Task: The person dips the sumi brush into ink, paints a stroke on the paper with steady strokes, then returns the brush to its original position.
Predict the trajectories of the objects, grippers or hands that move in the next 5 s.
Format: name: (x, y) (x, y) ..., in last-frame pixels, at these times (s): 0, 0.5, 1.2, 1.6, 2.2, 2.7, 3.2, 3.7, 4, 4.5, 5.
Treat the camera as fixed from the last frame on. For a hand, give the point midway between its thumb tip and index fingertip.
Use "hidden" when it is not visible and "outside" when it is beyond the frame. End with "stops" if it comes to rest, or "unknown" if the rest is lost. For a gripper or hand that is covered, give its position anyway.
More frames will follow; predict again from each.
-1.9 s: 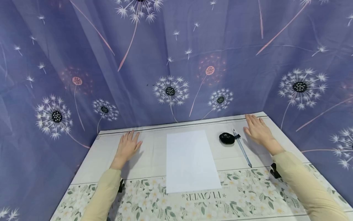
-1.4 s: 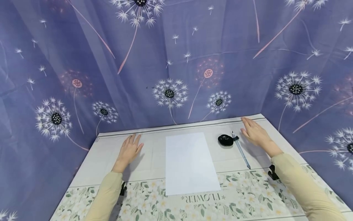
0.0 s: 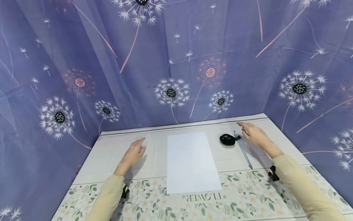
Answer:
light blue sumi brush: (243, 151) (243, 151) (243, 151) (243, 151) (243, 151) (243, 151) (243, 151) (243, 150) (243, 150) (240, 150) (237, 145)
left hand: (147, 142) (149, 145) (152, 149) (154, 150) (159, 154) (164, 158) (170, 162) (172, 165) stops
right hand: (242, 125) (243, 130) (243, 134) (244, 138) (243, 141) (243, 143) (242, 147) (243, 149) (243, 149) (242, 148) (237, 144)

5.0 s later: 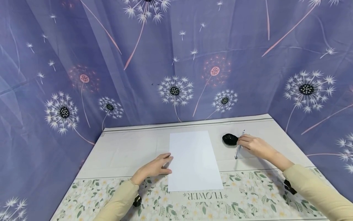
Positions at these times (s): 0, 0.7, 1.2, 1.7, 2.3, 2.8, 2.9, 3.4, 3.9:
light blue sumi brush: (240, 145) (236, 135) (235, 126) (239, 122) (237, 123) (235, 124) (235, 125) (232, 125) (226, 128)
right hand: (240, 144) (237, 135) (238, 128) (240, 122) (237, 124) (236, 124) (235, 125) (233, 124) (226, 127)

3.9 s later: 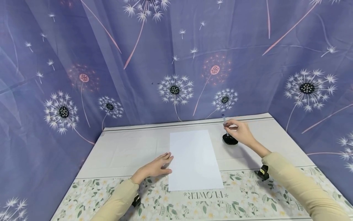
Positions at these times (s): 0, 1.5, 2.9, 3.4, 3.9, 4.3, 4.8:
light blue sumi brush: (227, 127) (234, 116) (221, 117) (211, 119) (207, 120) (203, 121) (200, 122)
right hand: (226, 126) (235, 116) (223, 115) (213, 117) (208, 119) (203, 121) (200, 123)

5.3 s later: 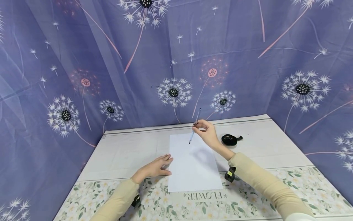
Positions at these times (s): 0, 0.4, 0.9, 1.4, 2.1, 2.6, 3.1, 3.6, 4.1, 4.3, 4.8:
light blue sumi brush: (195, 126) (193, 128) (191, 129) (189, 130) (187, 132) (185, 133) (185, 134) (185, 135) (185, 136) (186, 136) (191, 135)
right hand: (195, 127) (193, 128) (191, 129) (189, 131) (187, 133) (185, 134) (185, 135) (185, 136) (185, 137) (186, 137) (191, 137)

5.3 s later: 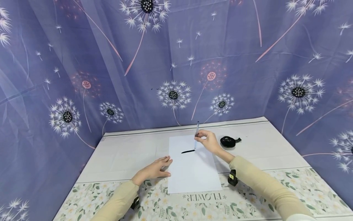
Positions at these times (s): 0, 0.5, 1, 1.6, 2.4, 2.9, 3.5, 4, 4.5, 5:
light blue sumi brush: (196, 136) (201, 135) (206, 131) (218, 124) (221, 126) (223, 128) (225, 133) (227, 135) (231, 137) (234, 138)
right hand: (196, 137) (201, 136) (206, 132) (217, 128) (221, 128) (223, 130) (225, 134) (228, 136) (233, 137) (236, 138)

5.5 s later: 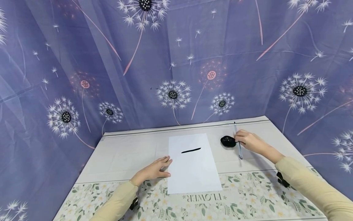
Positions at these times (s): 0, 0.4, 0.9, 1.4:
light blue sumi brush: (238, 141) (239, 143) (240, 147) (241, 151)
right hand: (240, 141) (240, 143) (239, 145) (242, 150)

